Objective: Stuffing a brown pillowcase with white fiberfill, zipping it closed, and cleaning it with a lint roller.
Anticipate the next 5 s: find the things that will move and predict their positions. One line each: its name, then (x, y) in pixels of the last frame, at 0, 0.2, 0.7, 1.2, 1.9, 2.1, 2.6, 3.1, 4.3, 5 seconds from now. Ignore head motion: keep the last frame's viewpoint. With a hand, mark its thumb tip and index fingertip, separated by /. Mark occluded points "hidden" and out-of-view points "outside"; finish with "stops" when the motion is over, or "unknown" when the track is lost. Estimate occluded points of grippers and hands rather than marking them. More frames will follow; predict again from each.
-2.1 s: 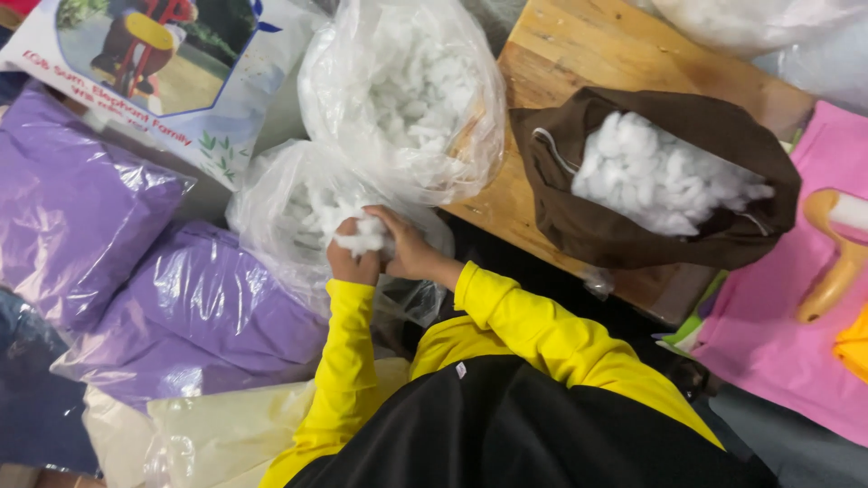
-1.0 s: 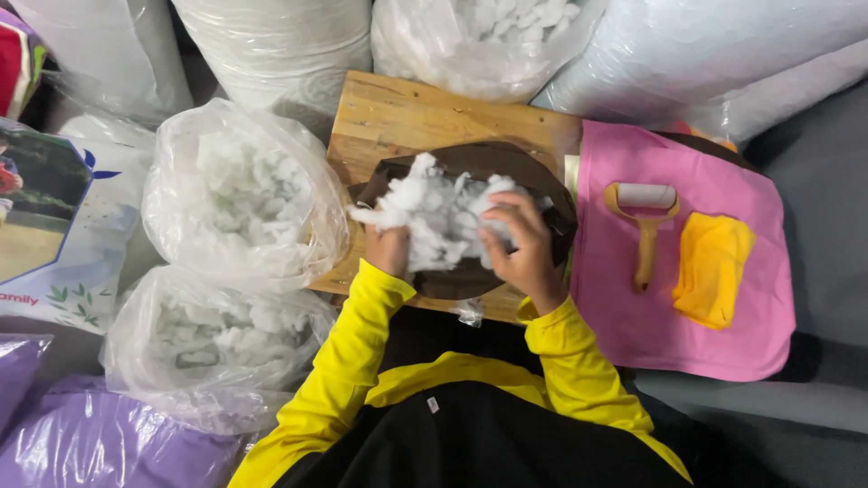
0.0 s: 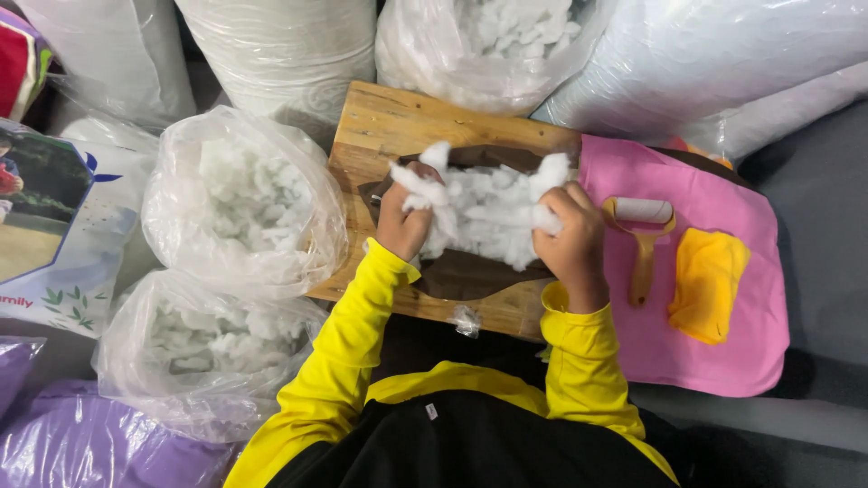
brown pillowcase: (472, 224) (472, 224) (472, 224) (472, 224) (472, 224) (472, 224) (472, 224) (470, 213) (495, 229) (493, 225)
handful of white fiberfill: (477, 203) (475, 193) (471, 204) (455, 211) (469, 203) hidden hidden hidden hidden hidden
left hand: (428, 202)/(443, 179) (462, 226)/(476, 206) (411, 259)/(391, 197) (421, 246)/(439, 221) (451, 208)/(456, 194) (448, 231)/(467, 202) (465, 219)/(490, 196) (385, 201)/(379, 211) (357, 185)/(353, 158) (390, 192)/(376, 171)
right hand: (548, 215)/(543, 216) (516, 229)/(498, 185) (525, 222)/(511, 192) (462, 235)/(453, 210) (480, 223)/(471, 195) (493, 235)/(480, 201) (490, 224)/(488, 226) (594, 204)/(591, 201) (660, 205)/(659, 187) (636, 206)/(632, 189)

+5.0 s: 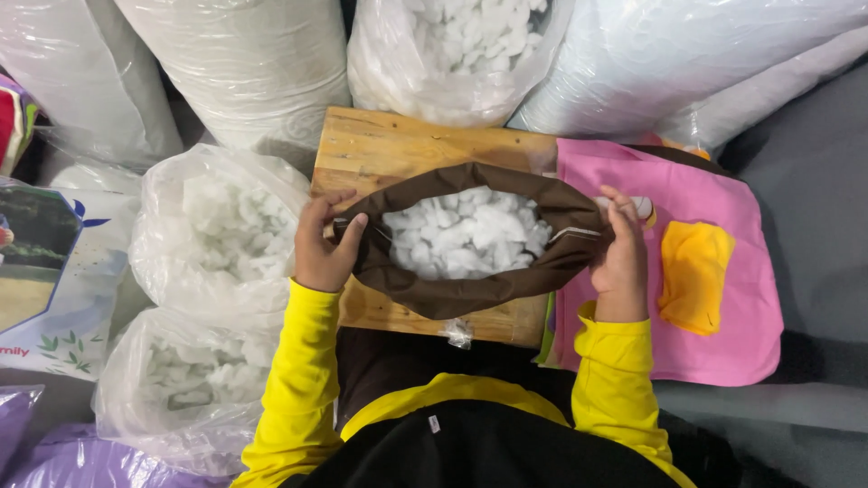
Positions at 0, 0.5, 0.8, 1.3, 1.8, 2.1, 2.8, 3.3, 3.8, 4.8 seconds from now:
brown pillowcase: (468, 239) (463, 234) (460, 235) (460, 235) (460, 235) (460, 235) (459, 243) (464, 219) (468, 263) (461, 230)
left hand: (366, 215)/(349, 196) (411, 222)/(416, 192) (454, 253)/(458, 216) (454, 251)/(442, 201) (457, 253)/(460, 226) (420, 207)/(431, 196) (381, 241)/(348, 217) (366, 237)/(333, 200) (393, 275)/(376, 225) (440, 277)/(455, 222)
right hand: (612, 207)/(607, 190) (500, 227)/(489, 198) (476, 232)/(482, 223) (484, 227)/(482, 201) (481, 238)/(474, 227) (512, 214)/(499, 194) (568, 225)/(581, 210) (567, 238)/(601, 201) (556, 286)/(583, 231) (466, 254)/(465, 237)

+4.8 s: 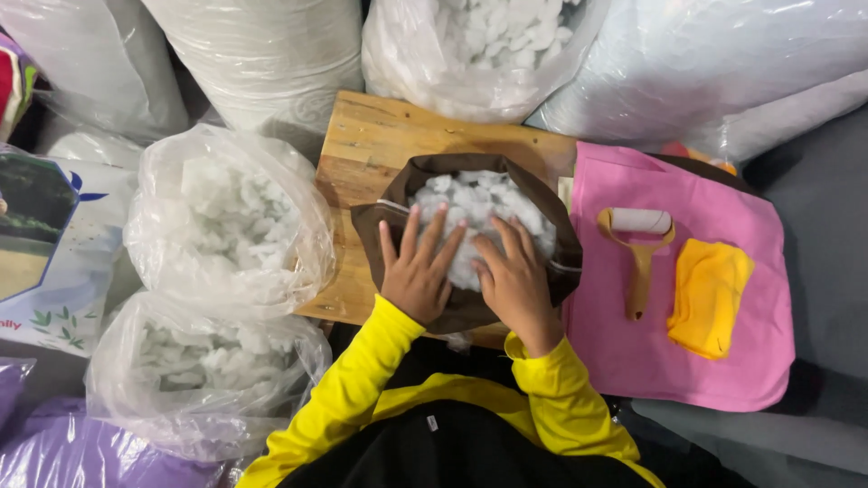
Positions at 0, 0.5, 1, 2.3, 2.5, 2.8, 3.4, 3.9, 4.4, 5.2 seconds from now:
handful of white fiberfill: hidden hidden hidden (265, 350) (225, 345) (210, 358) (456, 217) (403, 218) (400, 213) (437, 228)
left hand: (445, 279)/(465, 224) (445, 295)/(453, 262) (235, 349)/(224, 333) (282, 358)/(261, 348) (254, 355)/(234, 350) (238, 381)/(226, 371) (433, 234)/(425, 188) (397, 231)/(390, 211) (390, 232)/(398, 220) (407, 233)/(428, 206)
right hand: (474, 259)/(475, 240) (503, 263)/(503, 249) (318, 362)/(310, 365) (263, 355)/(246, 346) (235, 355)/(225, 352) (215, 369)/(222, 369) (513, 238)/(511, 196) (491, 230)/(491, 230) (426, 306)/(425, 294) (515, 257)/(517, 220)

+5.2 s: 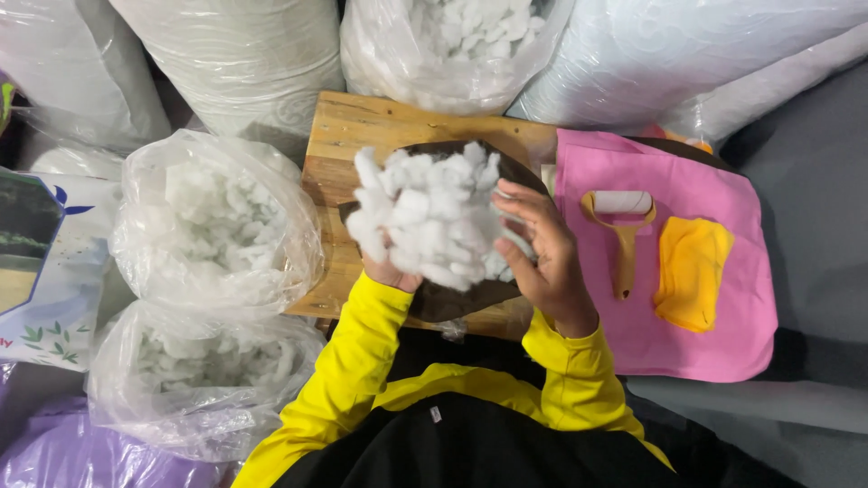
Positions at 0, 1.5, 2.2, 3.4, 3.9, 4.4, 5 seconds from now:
handful of white fiberfill: (423, 220) (454, 230) (447, 213) (465, 219) hidden hidden hidden
left hand: (394, 226)/(413, 199) (446, 245)/(445, 218) (419, 226)/(421, 201) (429, 244)/(434, 217) (473, 242)/(460, 217) (352, 227)/(355, 218) (368, 216)/(368, 206)
right hand: (497, 240)/(497, 204) (485, 244)/(483, 255) (474, 213)/(465, 199) (510, 225)/(495, 210) (531, 237)/(499, 230) (560, 230)/(544, 215) (565, 230)/(556, 223)

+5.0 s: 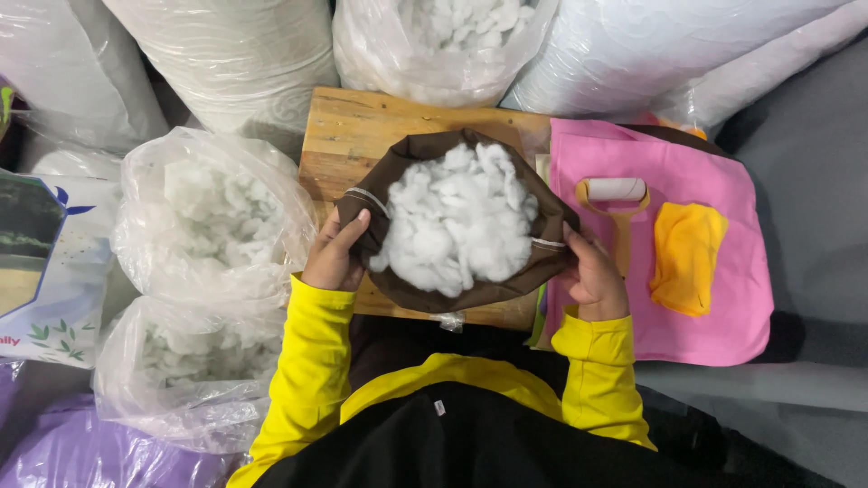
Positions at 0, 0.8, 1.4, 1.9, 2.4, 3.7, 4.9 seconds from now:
brown pillowcase: (457, 220) (496, 210) (460, 205) stops
left hand: (366, 209)/(366, 200) (326, 207)/(333, 171) (285, 179)/(275, 143) (369, 211)/(340, 167) (425, 254)/(420, 193) (251, 339)/(197, 331) (239, 344)/(241, 354)
right hand: (561, 219)/(553, 213) (660, 197)/(638, 187) (637, 173)/(640, 150) (624, 189)/(620, 170) (484, 258)/(476, 187) (302, 328)/(294, 319) (260, 362)/(243, 345)

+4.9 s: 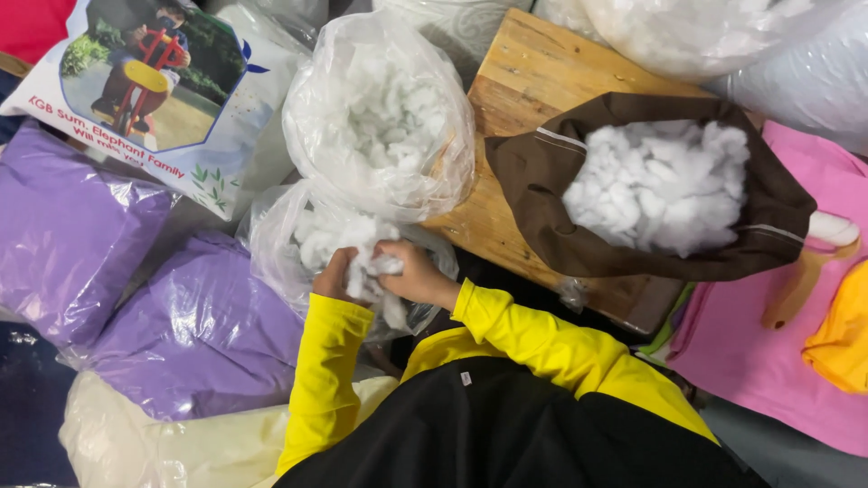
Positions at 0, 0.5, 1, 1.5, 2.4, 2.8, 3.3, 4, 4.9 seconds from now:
handful of white fiberfill: (372, 268) (409, 257) (650, 232) (696, 194) hidden hidden hidden hidden hidden
handful of white fiberfill: hidden hidden hidden hidden hidden hidden (359, 266) (427, 264) (672, 204)
left hand: (352, 254)/(347, 263) (341, 284)/(325, 240) (636, 335)/(633, 164) (679, 191)/(690, 176) (485, 218)/(481, 197) (342, 244)/(326, 227) (333, 246)/(330, 238) (301, 250)/(300, 207) (654, 183)/(657, 164)
right hand: (378, 279)/(367, 258) (404, 267)/(400, 263) (632, 244)/(649, 237) (722, 203)/(710, 196) (808, 232)/(803, 228) (418, 279)/(413, 279) (372, 275)/(364, 247) (451, 226)/(457, 194) (708, 222)/(714, 222)

